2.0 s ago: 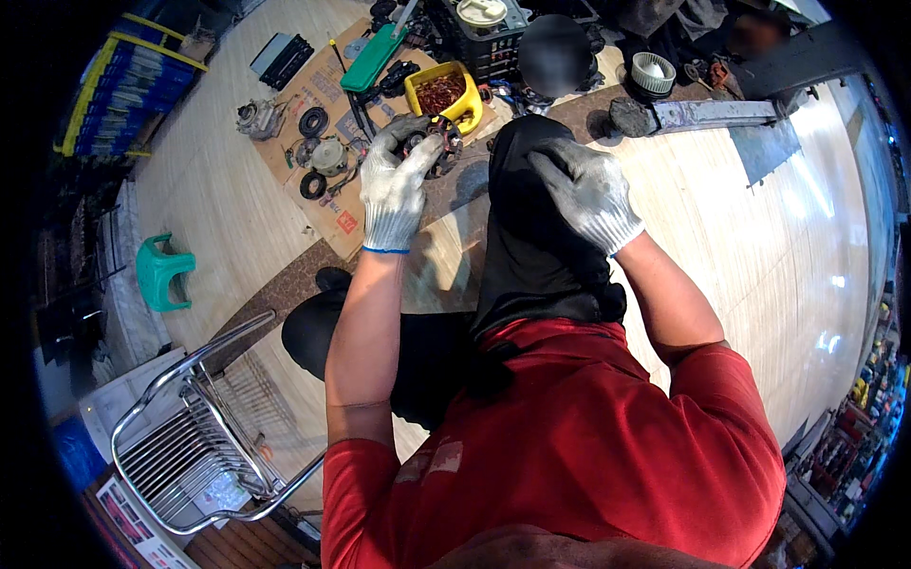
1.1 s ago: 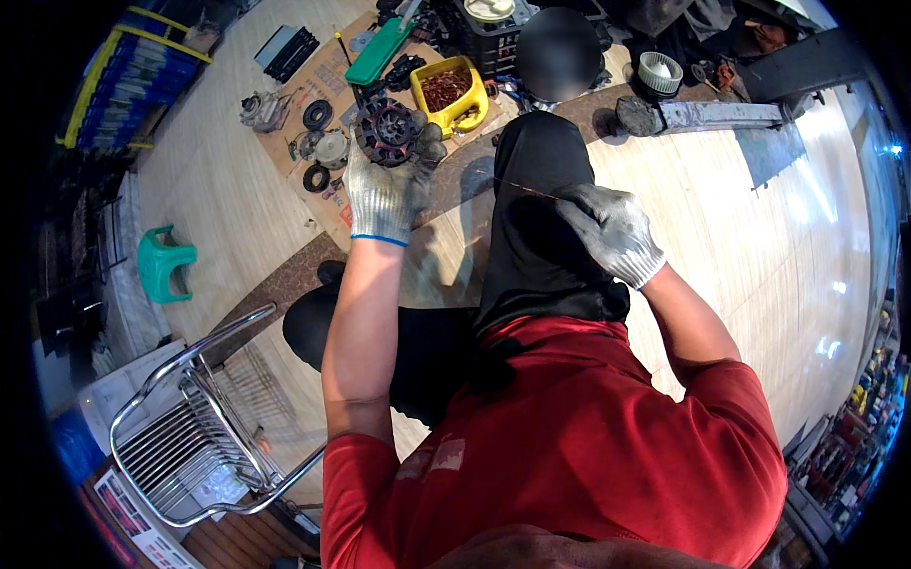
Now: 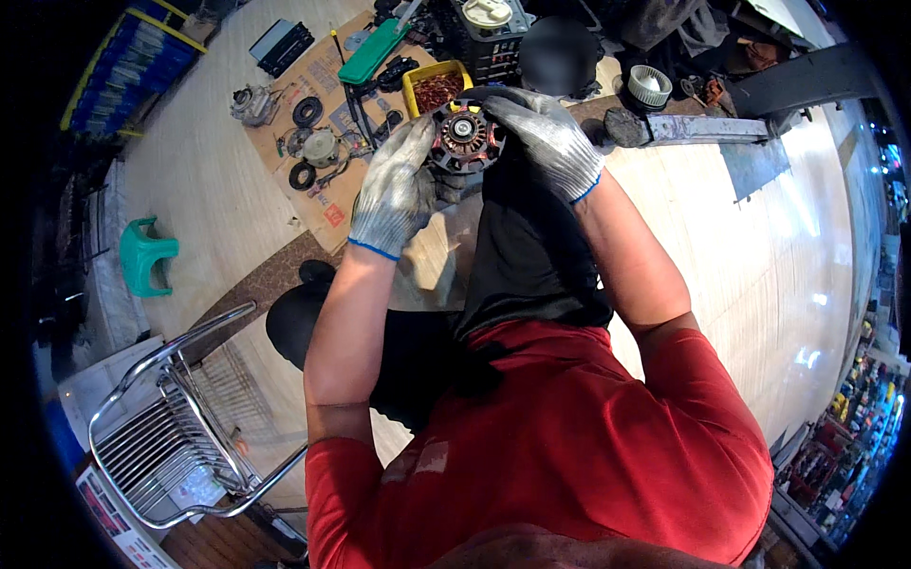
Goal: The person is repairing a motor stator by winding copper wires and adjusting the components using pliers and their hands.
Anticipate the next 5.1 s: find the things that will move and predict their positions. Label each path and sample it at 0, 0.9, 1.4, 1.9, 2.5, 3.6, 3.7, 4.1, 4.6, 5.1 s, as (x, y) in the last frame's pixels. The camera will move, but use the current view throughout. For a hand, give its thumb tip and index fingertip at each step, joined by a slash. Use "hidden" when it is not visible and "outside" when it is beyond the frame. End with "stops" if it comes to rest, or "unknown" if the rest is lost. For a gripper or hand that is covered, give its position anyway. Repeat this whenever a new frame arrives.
round motor armature with copper windings: (464, 137) (459, 143) (463, 143) (461, 153) (453, 167) (435, 144) (434, 142) (441, 143) stops
thin copper wire strand: hidden hidden hidden (502, 174) (541, 195) (497, 214) (499, 208) hidden hidden hidden
left hand: (426, 125)/(441, 116) (430, 132)/(442, 119) (431, 128)/(443, 122) (433, 137)/(448, 126) (431, 148)/(437, 136) (421, 128)/(432, 112) (414, 126)/(423, 109) (428, 129)/(424, 108) (443, 153)/(433, 105) (437, 145)/(431, 102)
right hand: (487, 103)/(466, 97) (505, 169)/(504, 158) (510, 170)/(510, 159) (513, 186)/(508, 173) (532, 152)/(530, 121) (471, 129)/(453, 128) (468, 133)/(451, 129) (470, 157)/(477, 132) (483, 159)/(479, 155) (485, 154)/(477, 148)

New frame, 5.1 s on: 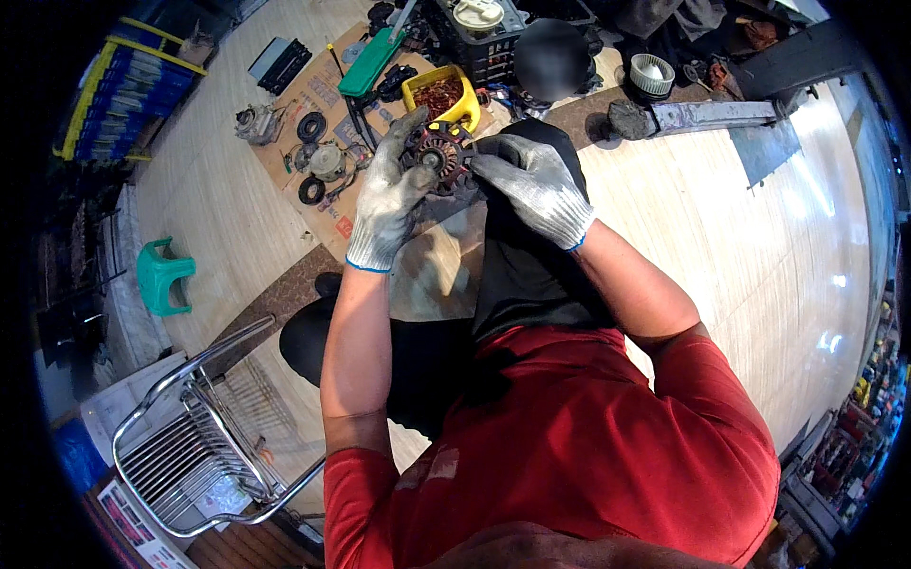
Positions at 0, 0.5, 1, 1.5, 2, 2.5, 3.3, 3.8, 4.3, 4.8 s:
round motor armature with copper windings: (440, 158) (392, 156) (367, 156) (369, 158) (350, 175) (377, 169) (370, 176) (405, 166) (416, 178) (398, 178)
yellow-handled pliers: hidden hidden hidden hidden hidden hidden (452, 126) (428, 129) (438, 148) (459, 165)
left hand: (427, 162)/(422, 115) (350, 143)/(401, 122) (321, 149)/(397, 121) (320, 151)/(378, 121) (306, 168)/(333, 147) (352, 163)/(354, 144) (323, 174)/(347, 154) (384, 165)/(371, 130) (392, 144)/(410, 142) (344, 144)/(381, 137)
right hand: (479, 164)/(473, 158) (447, 215)/(439, 177) (433, 252)/(426, 207) (470, 205)/(466, 160) (449, 85)/(461, 74) (455, 131)/(463, 120) (455, 116)/(462, 114) (460, 120)/(445, 118) (434, 170)/(431, 161) (482, 176)/(447, 141)

